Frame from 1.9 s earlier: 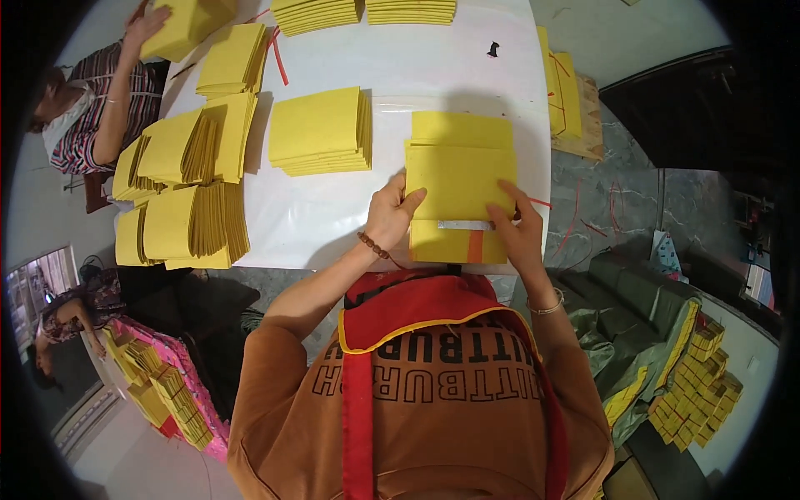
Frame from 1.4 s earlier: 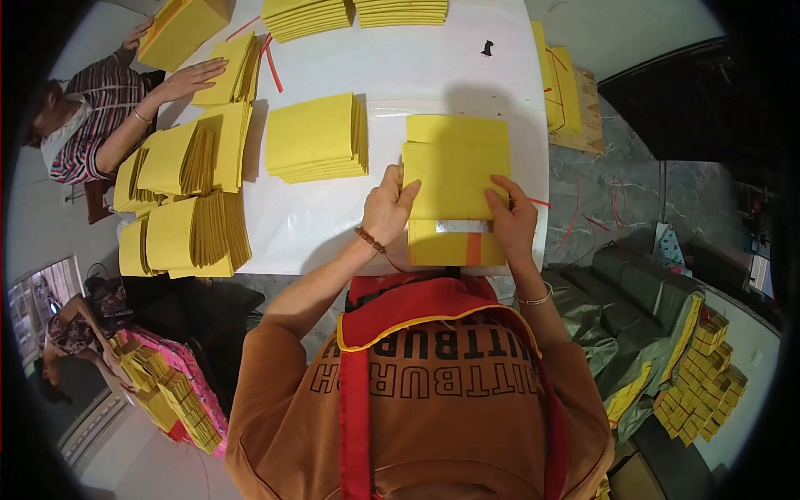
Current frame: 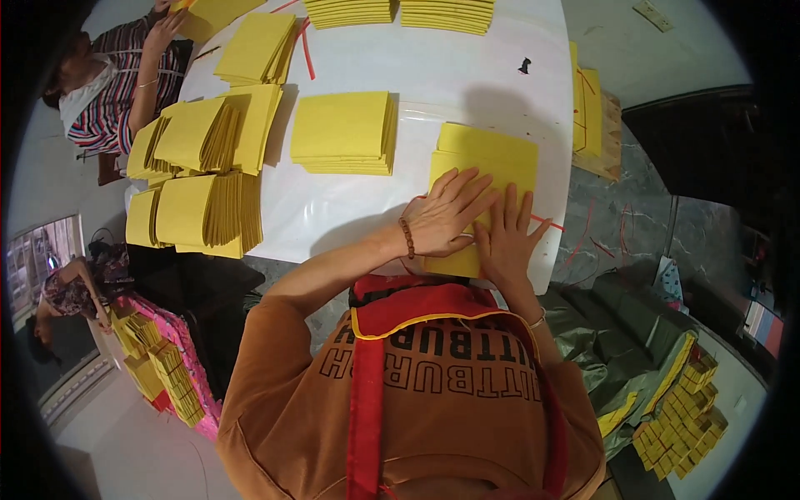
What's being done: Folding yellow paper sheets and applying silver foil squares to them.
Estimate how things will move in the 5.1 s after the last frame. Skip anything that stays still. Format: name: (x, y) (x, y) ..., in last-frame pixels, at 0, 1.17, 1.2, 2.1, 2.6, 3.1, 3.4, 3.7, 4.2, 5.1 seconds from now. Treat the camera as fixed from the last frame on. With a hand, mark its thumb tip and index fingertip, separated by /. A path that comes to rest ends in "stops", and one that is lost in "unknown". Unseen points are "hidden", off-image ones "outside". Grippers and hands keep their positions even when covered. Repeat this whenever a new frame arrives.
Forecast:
yellow paper sheets with silver foil: (478, 197) (350, 125) (350, 126) (342, 122) stops
left hand: (470, 237)/(494, 194) (340, 159)/(359, 125) (340, 161)/(360, 126) (441, 254)/(461, 233) (456, 254)/(459, 246) (454, 237)/(455, 235) (453, 238)/(454, 239) (454, 237)/(453, 239) (453, 238)/(451, 239) (433, 238)/(456, 224)
right hand: (479, 224)/(499, 192) (537, 222)/(539, 206) (538, 221)/(540, 204) (508, 223)/(511, 211) (523, 221)/(505, 221) (523, 218)/(505, 220) (527, 218)/(504, 222) (532, 218)/(505, 221) (528, 223)/(506, 222) (513, 246)/(511, 231)

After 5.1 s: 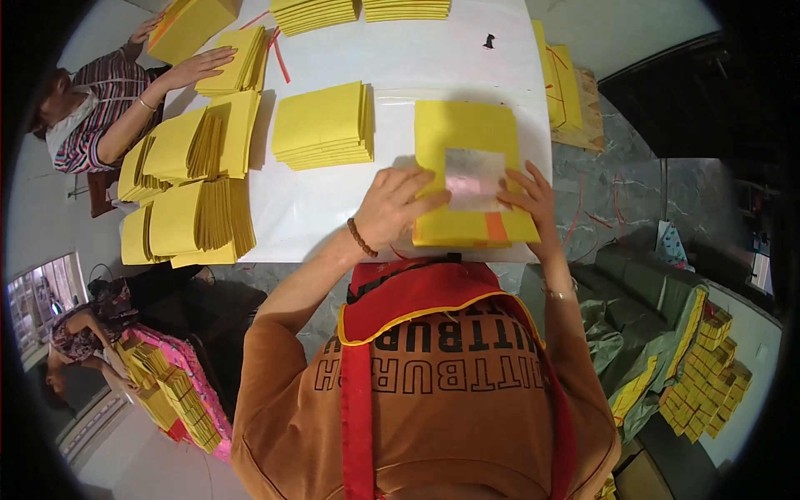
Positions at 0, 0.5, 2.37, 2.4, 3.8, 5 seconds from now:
yellow paper sheets with silver foil: (470, 177) (465, 177) (462, 176) (462, 174) (333, 114) hidden
left hand: (424, 213)/(444, 195) (424, 190)/(422, 184) (448, 190)/(455, 148) (447, 193)/(455, 148) (318, 150)/(329, 118) (307, 138)/(304, 130)
right hand: (506, 212)/(502, 197) (498, 204)/(507, 180) (454, 188)/(463, 153) (455, 188)/(464, 154) (463, 156)/(459, 139) (349, 129)/(355, 107)

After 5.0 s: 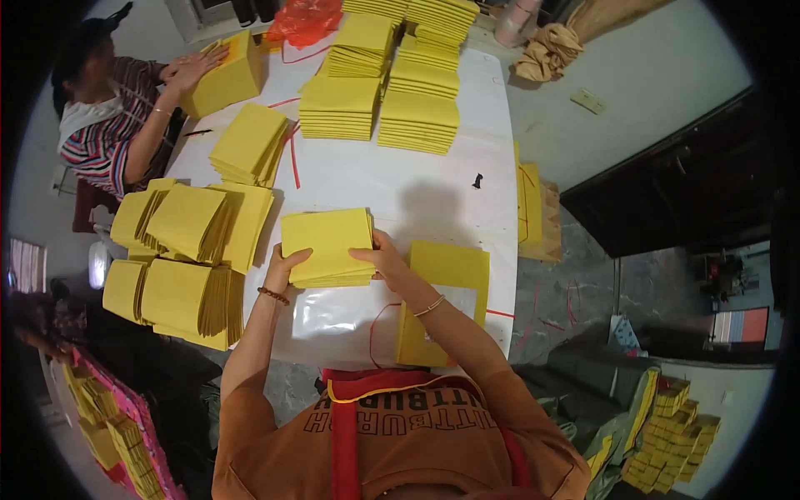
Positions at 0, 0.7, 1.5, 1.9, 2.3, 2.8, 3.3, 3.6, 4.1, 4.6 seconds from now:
pile of folded yellow papers: (329, 247) (358, 198) (381, 186) (386, 207) (378, 214) (369, 220) (353, 201) (358, 190) stops
left hand: (311, 251)/(306, 240) (343, 232)/(315, 179) (343, 191)/(335, 161) (352, 200)/(338, 178) (354, 205)/(330, 189) (363, 209)/(324, 195) (320, 198)/(306, 192) (331, 188)/(319, 189) (327, 181)/(303, 172) (358, 209)/(365, 193)
right hand: (350, 253)/(355, 230) (377, 222)/(389, 174) (405, 197)/(376, 196) (407, 217)/(379, 215) (399, 223)/(372, 220) (399, 223)/(369, 221) (377, 196)/(374, 195) (374, 183)/(379, 188) (376, 185)/(397, 181) (391, 206)/(406, 188)

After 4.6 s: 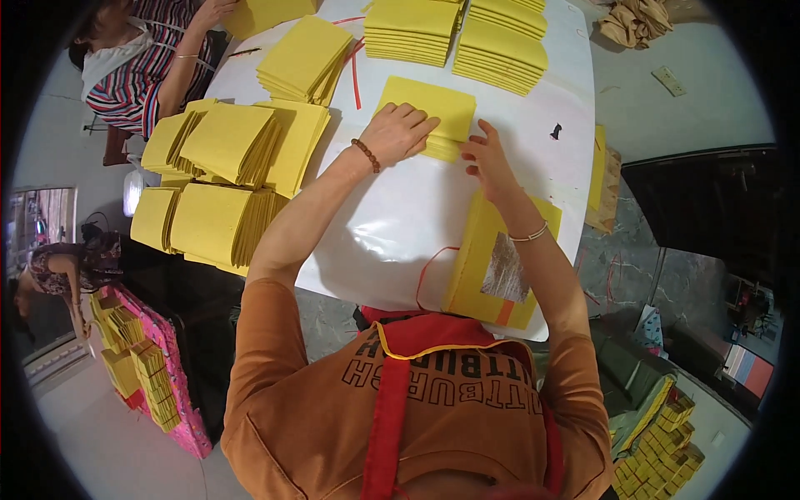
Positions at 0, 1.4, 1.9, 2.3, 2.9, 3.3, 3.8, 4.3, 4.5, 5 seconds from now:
left hand: (424, 137)/(434, 120) (410, 130)/(424, 115) (408, 118)/(419, 105) (455, 221)/(453, 204) (467, 224)/(460, 200) (465, 297)/(484, 268) (469, 287)/(480, 279) (471, 279)/(479, 273) (468, 297)/(489, 289) (464, 302)/(481, 294)
right hand: (463, 138)/(479, 122) (436, 121)/(447, 89) (574, 203)/(572, 190) (563, 251)/(555, 232) (527, 257)/(530, 237) (520, 281)/(523, 265) (541, 277)/(524, 265) (547, 275)/(528, 262) (549, 273)/(530, 260) (552, 272)/(533, 255)

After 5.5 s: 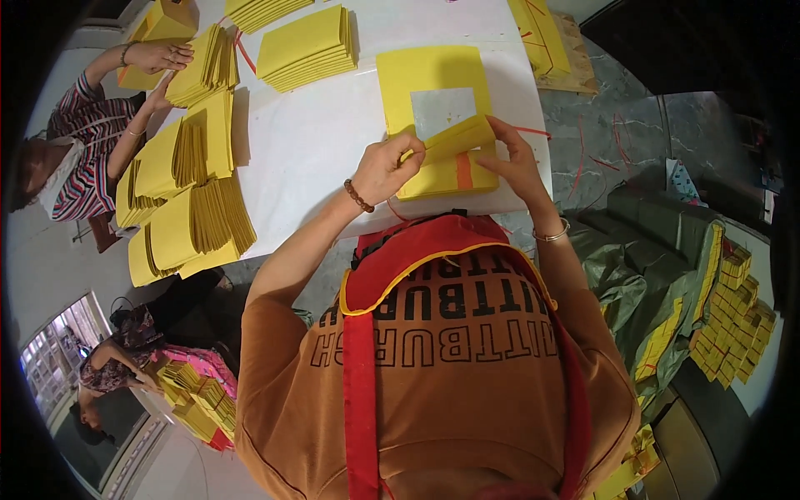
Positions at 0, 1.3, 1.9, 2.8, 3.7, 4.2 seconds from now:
yellow paper sheets with silver foil: (436, 110) (439, 134) (436, 117) (436, 118) (435, 113) (300, 23)
left hand: (418, 159)/(419, 155) (404, 169)/(406, 157) (401, 128)/(398, 126) (449, 158)/(455, 118) (433, 156)/(444, 128) (303, 51)/(312, 20)
right hand: (487, 147)/(483, 118) (477, 180)/(471, 162) (473, 137)/(478, 117) (430, 151)/(431, 107) (481, 110)/(484, 79) (376, 17)/outside

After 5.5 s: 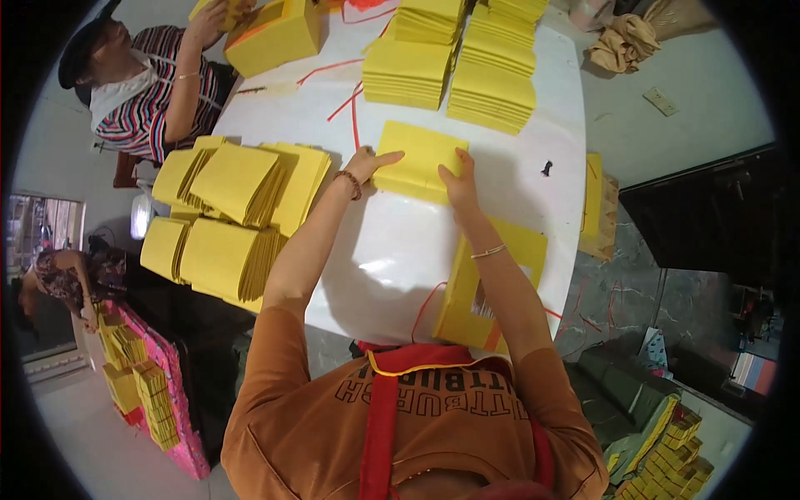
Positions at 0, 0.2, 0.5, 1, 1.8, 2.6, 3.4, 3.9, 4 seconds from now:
pile of folded yellow papers: (419, 162) (418, 161) (416, 154) (473, 167) (443, 201) (430, 202) (448, 178) (480, 148) (491, 144)
left hand: (399, 154)/(376, 154) (399, 154)/(396, 159) (391, 146)/(395, 140) (415, 142)/(421, 113) (429, 192)/(399, 153) (417, 193)/(360, 141) (441, 182)/(371, 134) (460, 134)/(408, 91) (471, 127)/(422, 83)
right hand: (436, 167)/(452, 149) (435, 169)/(458, 152) (446, 162)/(472, 154) (500, 179)/(476, 167) (474, 198)/(444, 190) (465, 201)/(434, 185) (481, 189)/(457, 170) (536, 169)/(524, 145) (531, 161)/(522, 136)

